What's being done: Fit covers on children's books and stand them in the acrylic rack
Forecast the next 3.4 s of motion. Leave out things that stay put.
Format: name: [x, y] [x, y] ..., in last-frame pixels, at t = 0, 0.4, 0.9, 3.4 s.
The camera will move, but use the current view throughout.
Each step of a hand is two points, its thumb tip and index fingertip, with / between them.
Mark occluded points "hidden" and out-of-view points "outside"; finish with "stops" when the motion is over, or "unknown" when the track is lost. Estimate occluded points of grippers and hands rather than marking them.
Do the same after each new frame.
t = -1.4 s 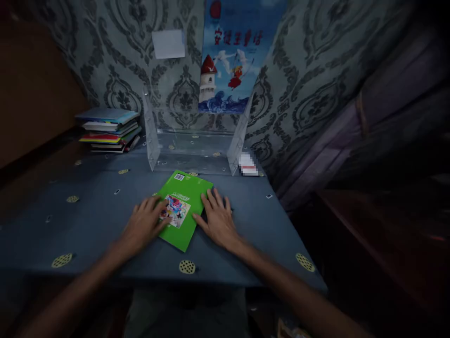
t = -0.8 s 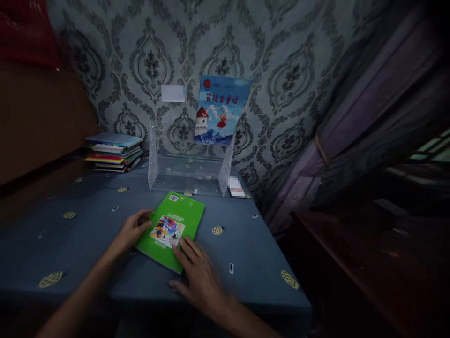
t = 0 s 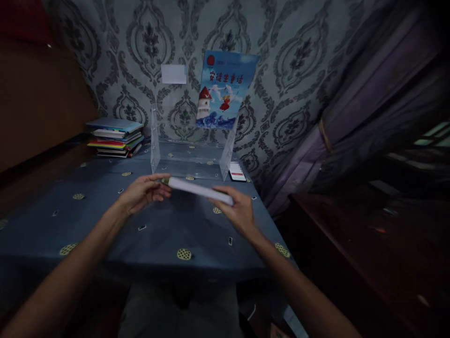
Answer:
green Journey to the West book: [200, 191] [182, 163] [178, 164] [222, 99]
left hand: [164, 185]/[170, 178] [169, 163]/[168, 161] [159, 163]/[169, 167] [205, 97]/[208, 96]
right hand: [211, 199]/[209, 189] [199, 156]/[200, 157] [192, 175]/[191, 176] [236, 116]/[234, 114]

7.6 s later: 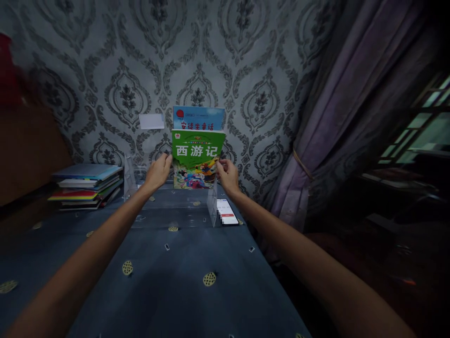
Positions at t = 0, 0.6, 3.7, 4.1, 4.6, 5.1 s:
grey-blue notebook: [88, 172] [88, 172] [84, 171] [84, 172] [70, 181] [76, 229]
right hand: [216, 161]/[217, 163] [186, 202]/[185, 201] [117, 283]/[115, 287] [112, 280]/[116, 287] [105, 274]/[111, 287] [106, 268]/[110, 276]

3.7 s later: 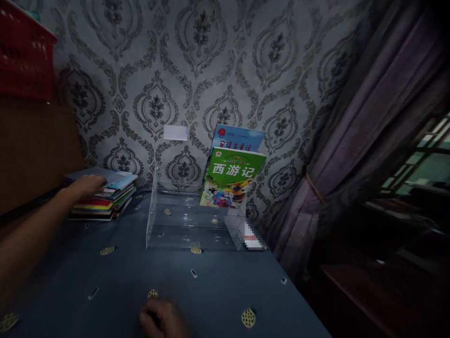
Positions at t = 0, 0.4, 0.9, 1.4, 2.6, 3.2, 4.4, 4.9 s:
grey-blue notebook: [101, 177] [101, 178] [88, 189] [89, 247] [126, 296] [126, 296] [117, 305] [119, 298]
left hand: [103, 187]/[105, 186] [102, 188]/[105, 188] [86, 208]/[96, 205] [85, 273]/[101, 264] [212, 119]/[216, 139] [225, 126]/[219, 130] [141, 286]/[149, 270] [96, 286]/[104, 268]
right hand: [140, 321]/[138, 328] [137, 320]/[141, 330] [135, 314]/[139, 331] [137, 307]/[136, 315] [133, 333]/[132, 319] outside/[132, 325] [148, 335]/[137, 333] [151, 337]/[139, 337]

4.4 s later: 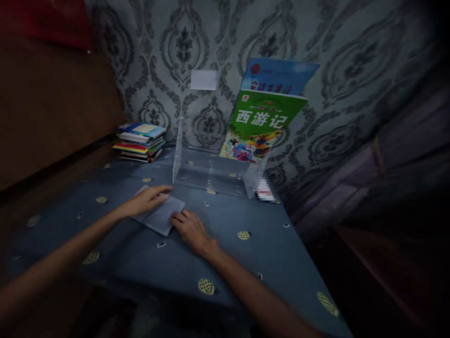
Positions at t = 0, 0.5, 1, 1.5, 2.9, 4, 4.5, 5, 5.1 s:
grey-blue notebook: [157, 209] [158, 209] [176, 215] [189, 222] [185, 223] [188, 223] [189, 223] [191, 228] [187, 230]
left hand: [171, 194]/[176, 191] [144, 195]/[148, 189] [157, 210]/[159, 200] [172, 217]/[175, 213] [171, 217]/[175, 206] [179, 239]/[193, 233] [175, 239]/[192, 235] [178, 219]/[191, 220] [180, 215]/[194, 216]
right hand: [175, 224]/[169, 222] [177, 225]/[170, 223] [204, 225]/[195, 223] [184, 225]/[179, 214] [198, 229]/[200, 213] [205, 252]/[202, 231] [212, 251]/[207, 240] [179, 260]/[180, 263] [170, 255]/[170, 257]

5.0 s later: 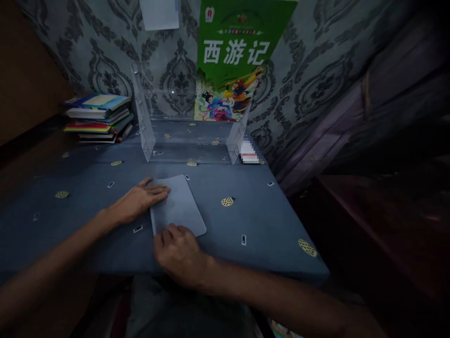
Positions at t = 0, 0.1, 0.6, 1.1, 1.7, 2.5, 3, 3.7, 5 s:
left hand: [154, 199]/[171, 198] [157, 196]/[174, 193] [175, 192]/[178, 192] [198, 197]/[190, 189] [194, 191]/[191, 193] [194, 197]/[189, 200] [191, 196]/[192, 186] [192, 195]/[193, 191] [190, 198]/[191, 194]
right hand: [158, 241]/[160, 244] [147, 238]/[149, 240] [166, 227]/[166, 226] [205, 186]/[198, 183] [209, 187]/[200, 179] [210, 187]/[201, 180] [209, 189]/[200, 179] stops

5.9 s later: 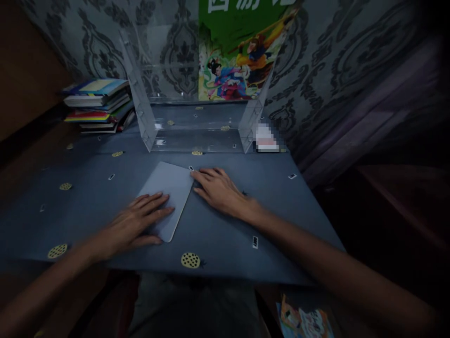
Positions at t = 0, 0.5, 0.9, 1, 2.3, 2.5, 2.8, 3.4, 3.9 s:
left hand: [161, 238]/[173, 209] [180, 222]/[183, 215] [182, 219]/[184, 216] [182, 219]/[184, 217] [180, 224]/[181, 220] [178, 226]/[180, 220] [174, 226]/[181, 222] [148, 179]/[152, 170] [156, 189]/[150, 177]
right hand: [194, 187]/[188, 176] [177, 177]/[172, 167] [177, 176]/[172, 168] [177, 176]/[172, 168] [182, 195]/[174, 187] [190, 228]/[178, 219] [193, 238]/[180, 232] [188, 240]/[179, 227] [199, 232]/[192, 215]

